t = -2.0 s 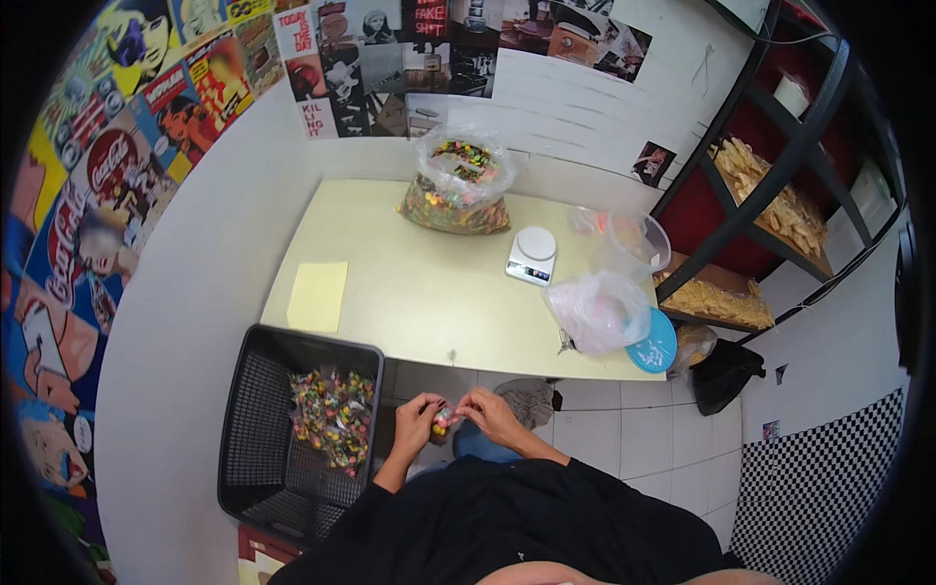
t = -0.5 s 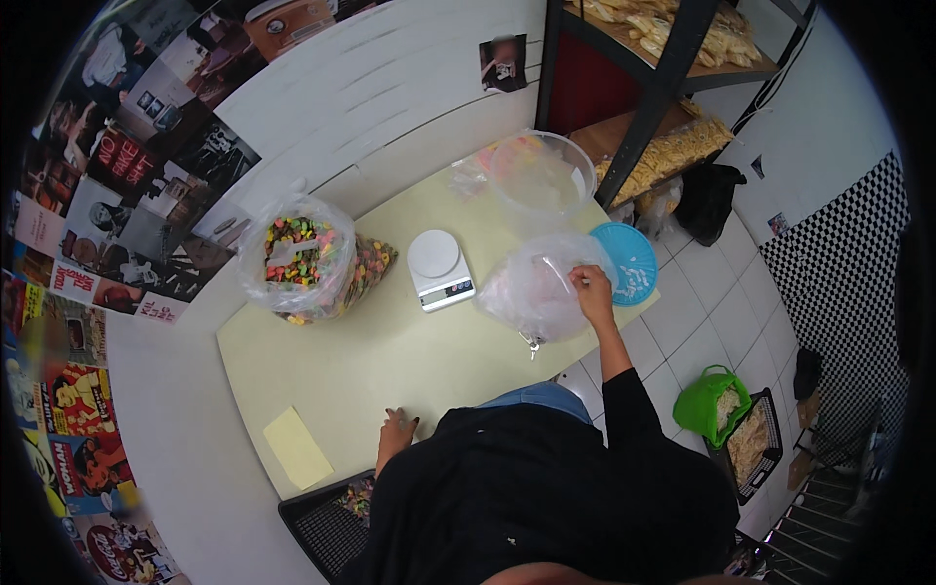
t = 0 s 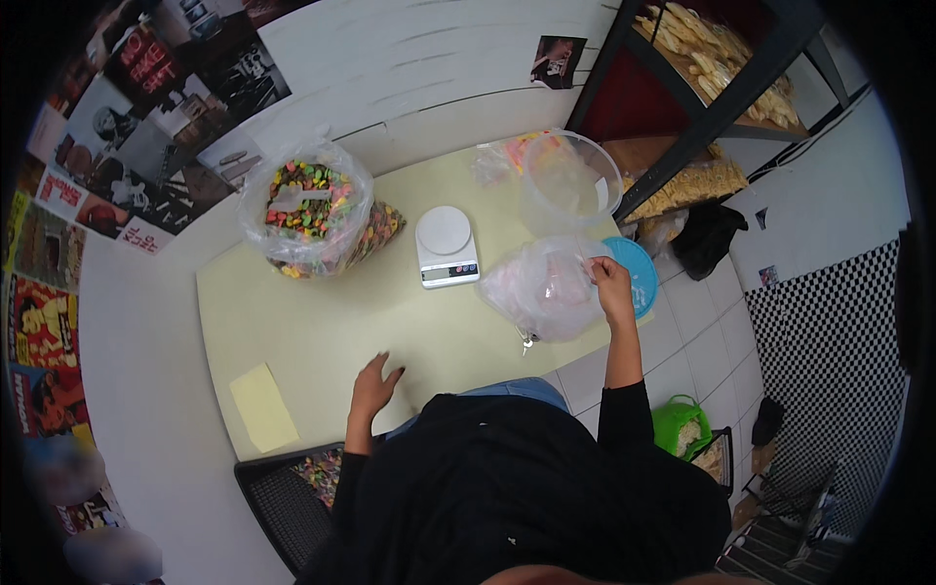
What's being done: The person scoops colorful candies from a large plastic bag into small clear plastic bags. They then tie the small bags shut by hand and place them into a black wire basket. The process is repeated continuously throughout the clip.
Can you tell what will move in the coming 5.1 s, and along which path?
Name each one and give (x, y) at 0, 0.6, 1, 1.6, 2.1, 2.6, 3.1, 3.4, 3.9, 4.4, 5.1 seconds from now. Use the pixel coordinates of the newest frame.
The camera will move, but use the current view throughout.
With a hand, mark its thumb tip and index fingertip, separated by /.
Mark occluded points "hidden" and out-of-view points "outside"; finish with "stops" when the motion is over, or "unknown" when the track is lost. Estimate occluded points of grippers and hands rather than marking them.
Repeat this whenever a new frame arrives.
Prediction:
small clear plastic bag: hidden (536, 289) (463, 302) (446, 320) (438, 316) (428, 329) (441, 338) (437, 353) (448, 350) (451, 356) (347, 326)
left hand: (404, 370)/(389, 353) (540, 306)/(531, 287) (464, 303)/(467, 298) (444, 322)/(447, 310) (434, 318)/(415, 318) (438, 330)/(435, 331) (448, 348)/(441, 348) (438, 364)/(417, 334) (455, 365)/(447, 353) (471, 374)/(472, 348) (372, 328)/(353, 315)
right hand: (590, 263)/(588, 264) (574, 279)/(568, 282) (564, 287)/(566, 285) (455, 306)/(452, 300) (457, 312)/(460, 306) (444, 333)/(450, 327) (460, 327)/(459, 326) (460, 347)/(448, 346) (459, 354)/(449, 342) (466, 351)/(447, 353) (340, 218)/(337, 211)

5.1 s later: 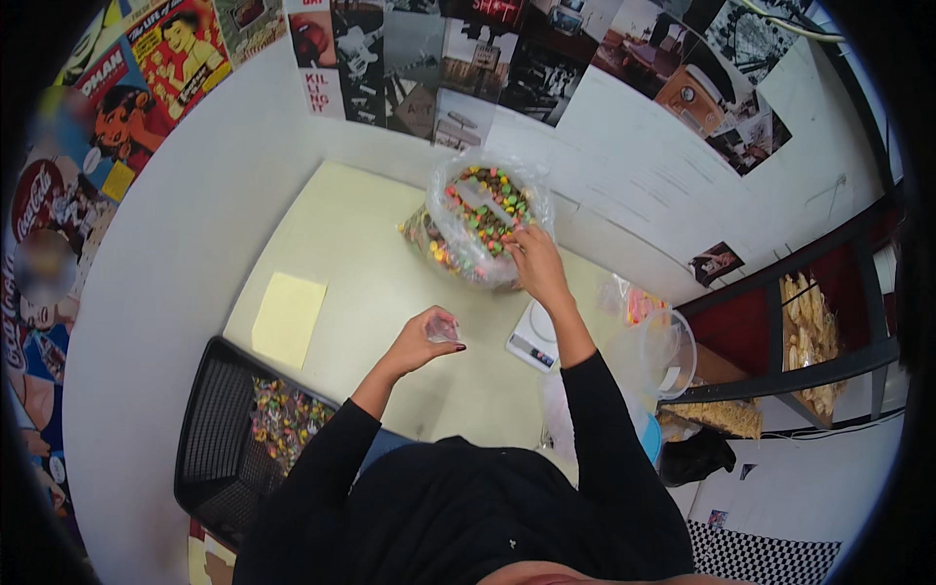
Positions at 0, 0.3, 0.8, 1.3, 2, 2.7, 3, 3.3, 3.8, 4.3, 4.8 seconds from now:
small clear plastic bag: (442, 331) (425, 291) (425, 281) (431, 272) (434, 267) (436, 257) (411, 248) (446, 207) (500, 183) (496, 191) (478, 184)
clear plastic scoop: (480, 199) (476, 194) (475, 196) (471, 206) (471, 218) (460, 221) (469, 213) (502, 197) (524, 168) (519, 177) (504, 166)
left hand: (462, 349)/(452, 326) (448, 301)/(435, 283) (442, 285)/(430, 267) (448, 278)/(435, 261) (450, 272)/(436, 258) (454, 269)/(442, 249) (432, 259)/(418, 236) (460, 217)/(448, 194) (511, 200)/(502, 167) (518, 201)/(499, 172) (504, 195)/(485, 166)
right hand: (508, 250)/(508, 242) (492, 215)/(497, 205) (499, 213)/(496, 207) (499, 226)/(493, 219) (478, 227)/(481, 231) (470, 225)/(469, 232) (490, 210)/(484, 209) (540, 197)/(530, 196) (546, 151)/(547, 144) (534, 155)/(538, 150) (531, 144)/(535, 142)

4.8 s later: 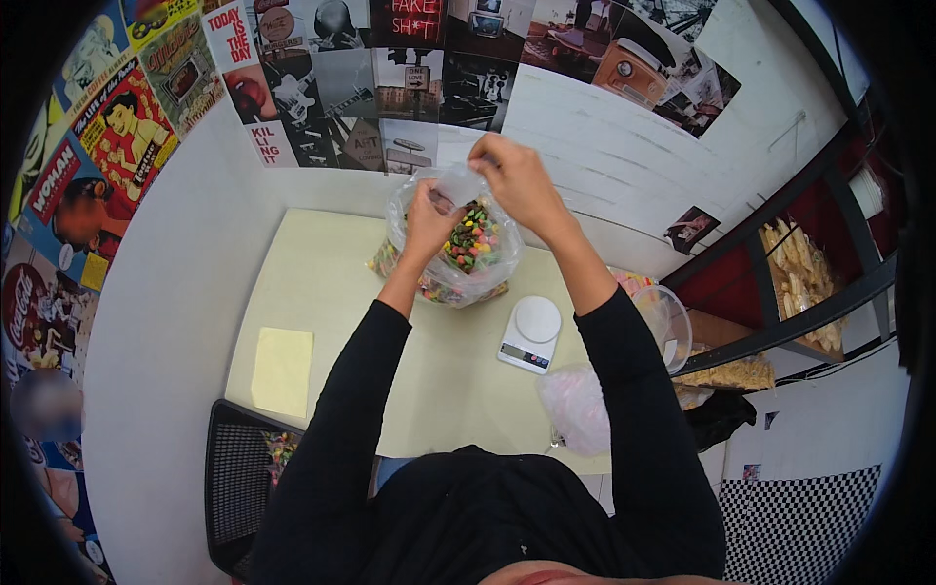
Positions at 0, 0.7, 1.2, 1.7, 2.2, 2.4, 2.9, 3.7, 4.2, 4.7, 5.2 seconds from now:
small clear plastic bag: (440, 205) (403, 277) (407, 278) (402, 234) (445, 196) (435, 203) (446, 280) (519, 371) (526, 390) (506, 389) (519, 359)
clear plastic scoop: (459, 184) (438, 220) (446, 245) (464, 207) (470, 177) (475, 175) (459, 201) (435, 242) stops
left hand: (467, 211)/(443, 186) (419, 281)/(401, 266) (423, 282)/(405, 266) (422, 241)/(399, 219) (462, 207)/(439, 182) (457, 212)/(435, 188) (464, 292)/(465, 259) (490, 355)/(492, 325) (451, 396)/(447, 372) (483, 399)/(484, 360) (445, 363)/(449, 342)
right hand: (480, 159)/(484, 155) (457, 219)/(451, 216) (465, 231)/(459, 232) (507, 197)/(497, 196) (506, 155)/(498, 154) (501, 171)/(492, 166) (470, 279)/(460, 271) (546, 355)/(544, 350) (539, 375)/(538, 373) (522, 381)/(519, 379) (542, 351)/(544, 351)

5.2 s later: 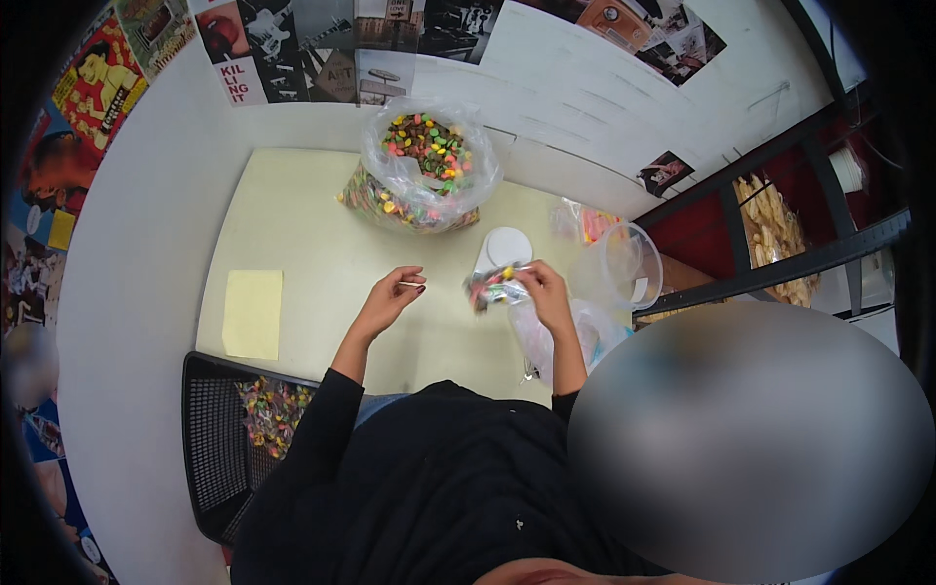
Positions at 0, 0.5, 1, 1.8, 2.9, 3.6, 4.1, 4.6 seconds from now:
small clear plastic bag: (493, 287) (448, 285) (449, 289) (427, 323) (379, 224) (383, 218) (368, 209) (408, 126)
clear plastic scoop: (408, 170) (408, 170) (408, 170) (408, 170) (412, 152) (419, 163) (422, 158) (474, 93)
left hand: (418, 292)/(422, 270) (450, 305)/(456, 275) (447, 310)/(459, 280) (435, 326)/(454, 295) (394, 234)/(386, 215) (396, 225)/(386, 206) (388, 215)/(376, 193) (426, 136)/(405, 105)
right hand: (516, 279)/(518, 279) (467, 285)/(471, 282) (474, 285)/(475, 284) (445, 306)/(446, 299) (438, 161)/(442, 157) (439, 158)/(430, 155) (457, 156)/(450, 158) (529, 86)/(518, 89)

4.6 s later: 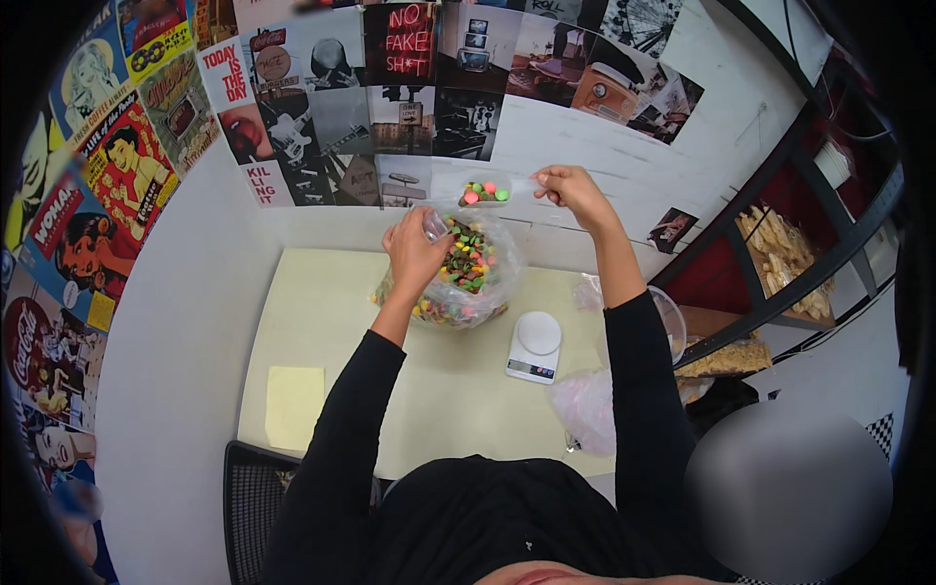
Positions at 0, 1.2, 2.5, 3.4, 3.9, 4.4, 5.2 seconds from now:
small clear plastic bag: (434, 230) (455, 281) (487, 405) (481, 404) (493, 400) (511, 409) (496, 421)
clear plastic scoop: (490, 190) hidden (449, 257) stops
left hand: (452, 237)/(429, 210) (467, 295)/(470, 261) (476, 401)/(481, 398) (478, 396)/(482, 394) (480, 391)/(484, 385) (454, 394)/(460, 388) (498, 438)/(497, 419)
right hand: (539, 178)/(529, 181) (481, 276)/(472, 266) (499, 407)/(499, 404) (491, 420)/(498, 387) (504, 402)/(506, 392) (528, 408)/(528, 406) (508, 412)/(509, 412)

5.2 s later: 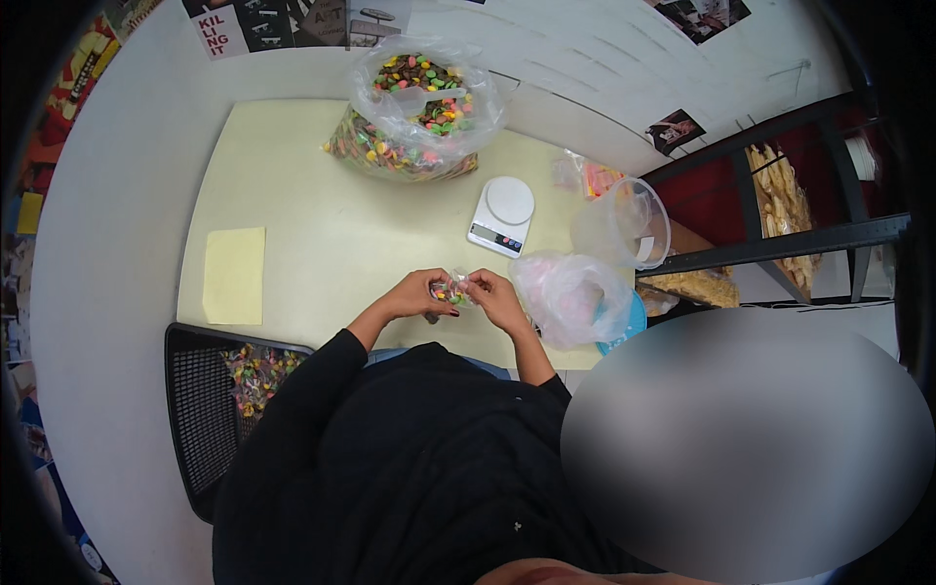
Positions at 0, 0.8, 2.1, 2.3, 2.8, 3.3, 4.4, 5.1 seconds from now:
small clear plastic bag: (450, 292) (493, 276) (435, 297) (432, 292) (436, 278) (437, 270) (367, 189) (372, 185)
left hand: (452, 312)/(452, 290) (414, 263)/(420, 254) (440, 290)/(452, 277) (442, 293)/(452, 278) (442, 295)/(450, 272) (448, 295)/(452, 264) (382, 198)/(376, 173) (380, 197)/(377, 165)
right hand: (465, 284)/(467, 284) (486, 267)/(485, 271) (461, 279)/(460, 269) (463, 273)/(461, 261) (463, 271)/(463, 257) (457, 278)/(454, 268) (448, 108)/(445, 95) (444, 113)/(442, 111)

